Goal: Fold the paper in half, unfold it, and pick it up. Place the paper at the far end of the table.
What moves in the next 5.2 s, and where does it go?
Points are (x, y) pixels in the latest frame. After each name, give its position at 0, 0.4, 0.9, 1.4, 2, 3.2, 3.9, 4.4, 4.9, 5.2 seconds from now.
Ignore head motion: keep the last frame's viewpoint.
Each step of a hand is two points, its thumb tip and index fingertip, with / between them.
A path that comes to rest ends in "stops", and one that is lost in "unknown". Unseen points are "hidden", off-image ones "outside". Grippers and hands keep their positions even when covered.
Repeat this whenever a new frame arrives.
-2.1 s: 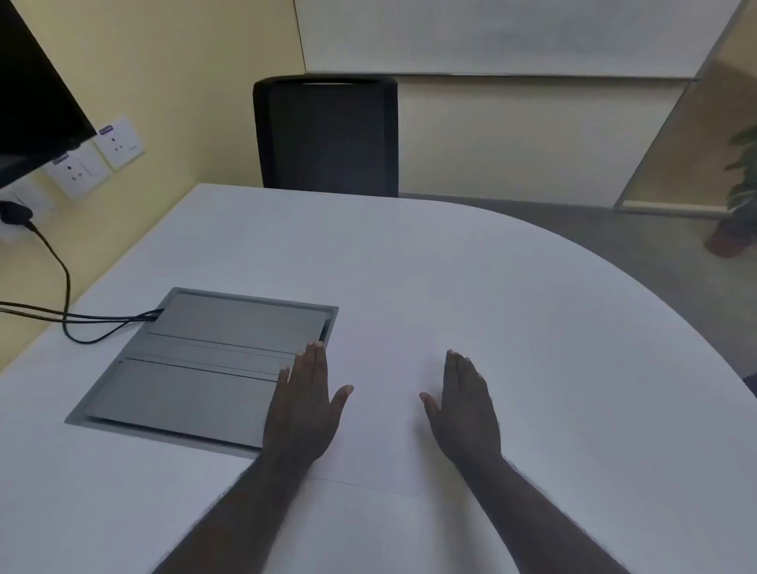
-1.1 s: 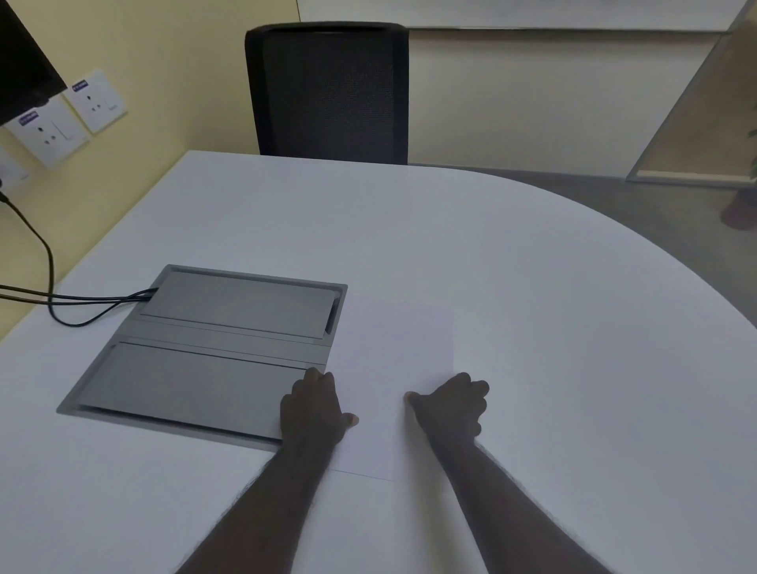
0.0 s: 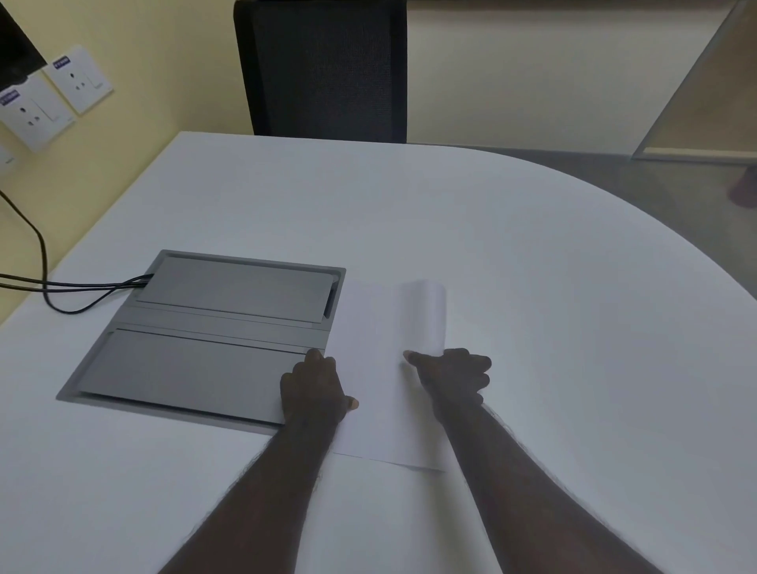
white paper sheet: (388, 370) (376, 364) (381, 360) (389, 367) (386, 360) (383, 416) outside (155, 561) (212, 560) (223, 551)
left hand: (356, 392)/(329, 367) (356, 392)/(329, 368) (356, 393)/(329, 369) (356, 392)/(328, 366) (336, 365)/(310, 348) (172, 515)/outside outside outside outside outside
right hand: (410, 356)/(436, 366) (399, 333)/(414, 355) (392, 333)/(390, 348) (445, 361)/(449, 360) (446, 343)/(443, 344) (576, 482)/(576, 525) outside outside outside outside

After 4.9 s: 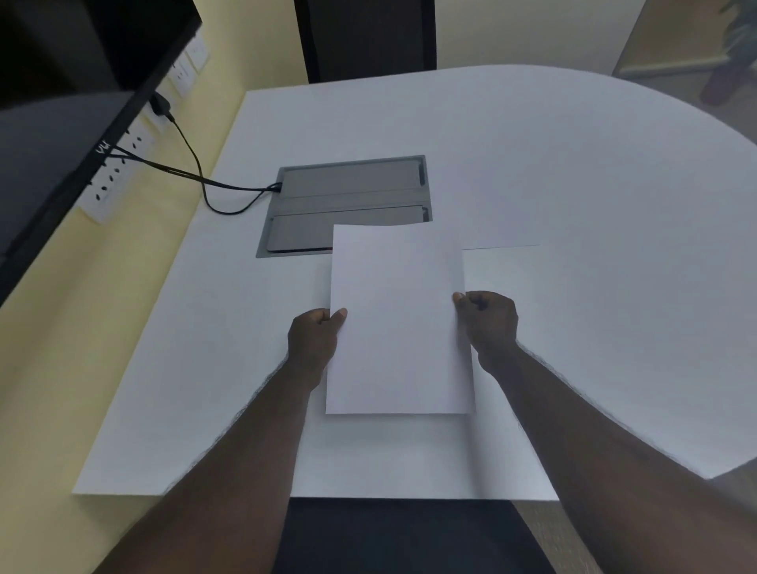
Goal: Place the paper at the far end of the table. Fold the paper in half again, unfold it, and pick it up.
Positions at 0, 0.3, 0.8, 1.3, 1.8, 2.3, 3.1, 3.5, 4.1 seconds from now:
white paper sheet: (399, 317) (394, 331) (394, 349) (392, 353) (389, 354) stops
left hand: (343, 312)/(322, 331) (339, 325)/(327, 343) (342, 339)/(329, 354) (338, 343)/(323, 347) (337, 345)/(321, 345) (338, 320)/(321, 326) (439, 194)/(387, 147) (550, 150)/(481, 104) (549, 109)/(493, 77)
right hand: (458, 296)/(460, 309) (444, 310)/(448, 329) (440, 327)/(447, 341) (430, 334)/(440, 335) (428, 334)/(441, 335) (452, 309)/(462, 324) (614, 195)/(642, 151) (724, 143)/(749, 94) (680, 108)/(694, 78)

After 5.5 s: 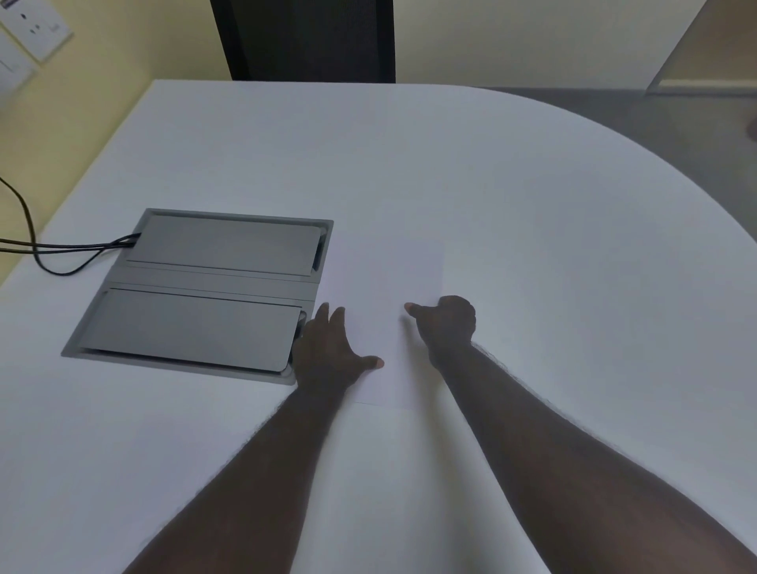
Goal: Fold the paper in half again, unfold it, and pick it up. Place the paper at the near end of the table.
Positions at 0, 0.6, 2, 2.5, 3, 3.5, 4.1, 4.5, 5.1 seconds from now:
white paper sheet: (382, 317) (379, 319) (379, 316) (381, 300) (423, 278) outside hidden hidden hidden
left hand: (381, 357)/(334, 305) (382, 358)/(333, 304) (381, 356)/(331, 298) (358, 318)/(301, 293) (317, 280)/(328, 291) (481, 377)/(494, 424) unknown
right hand: (407, 307)/(439, 312) (404, 297)/(434, 305) (434, 296)/(433, 296) (435, 274)/(429, 277) (517, 240)/(514, 237) outside unknown

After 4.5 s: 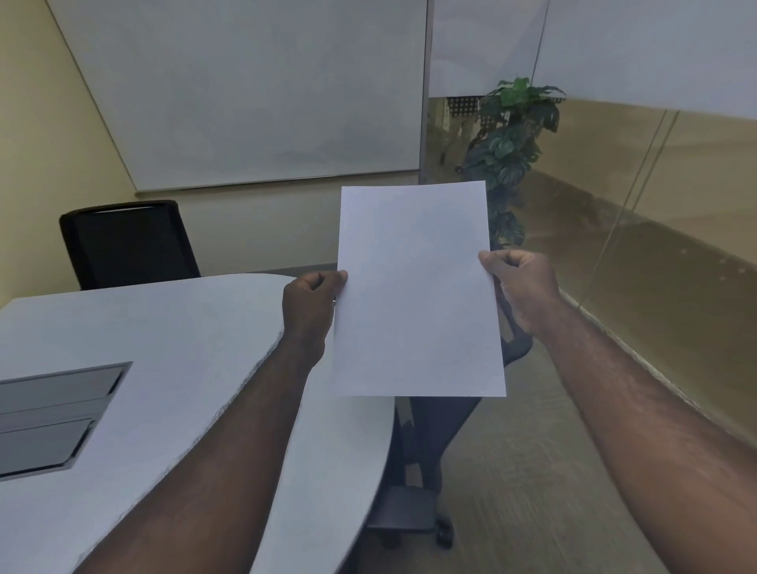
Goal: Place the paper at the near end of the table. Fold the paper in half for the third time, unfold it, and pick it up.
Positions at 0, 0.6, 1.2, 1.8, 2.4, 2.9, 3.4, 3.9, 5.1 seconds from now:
white paper sheet: (418, 289) (474, 253) (446, 224) (399, 235) (324, 288) (303, 344) (310, 376) (312, 381) (300, 375)
left hand: (344, 276)/(345, 290) (420, 238)/(418, 248) (399, 222)/(403, 231) (366, 242)/(376, 246) (307, 310)/(316, 315) (292, 373)/(304, 378) (300, 406)/(311, 409) (301, 411)/(308, 418) (283, 322)/(269, 334)
right hand: (478, 254)/(476, 263) (520, 227)/(521, 236) (470, 200)/(471, 205) (408, 208)/(405, 216) (314, 259)/(321, 261) (288, 320)/(298, 318) (292, 353)/(299, 351) (293, 356)/(299, 356) (300, 275)/(292, 273)

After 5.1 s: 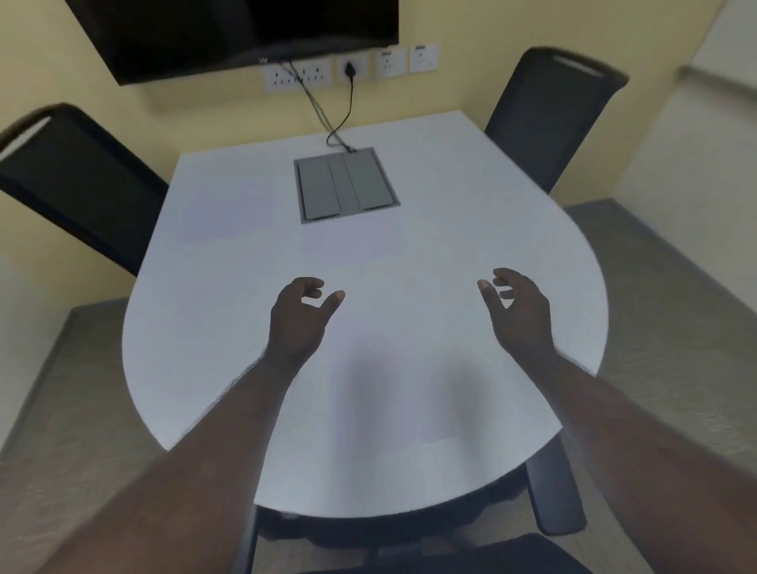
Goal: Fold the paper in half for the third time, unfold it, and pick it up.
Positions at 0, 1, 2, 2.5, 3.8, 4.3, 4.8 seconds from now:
left hand: (341, 287)/(325, 281) outside/(698, 142) (704, 122)/(652, 87) (641, 129)/(599, 105) (406, 210)/(377, 223) (363, 247)/(352, 273) (346, 248)/(345, 258)
right hand: (487, 279)/(497, 270) outside outside (703, 100)/(706, 70) (401, 185)/(382, 174) (389, 231)/(362, 219) (388, 233)/(360, 221)

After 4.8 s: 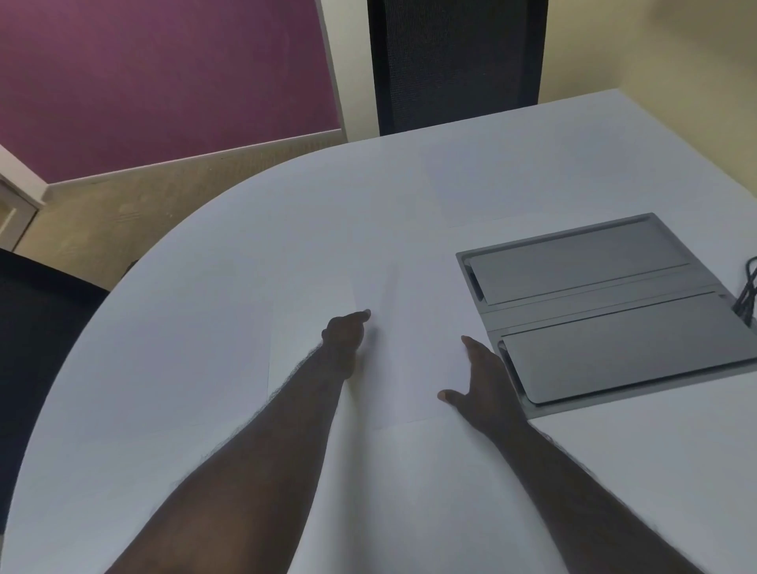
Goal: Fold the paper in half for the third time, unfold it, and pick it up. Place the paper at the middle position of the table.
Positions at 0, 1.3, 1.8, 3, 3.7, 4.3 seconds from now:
white paper sheet: (416, 340) (357, 412) outside outside outside outside
left hand: (372, 311)/(371, 318) (188, 522)/(204, 493) outside unknown
right hand: (439, 391)/(466, 336) (486, 474)/(472, 467) unknown

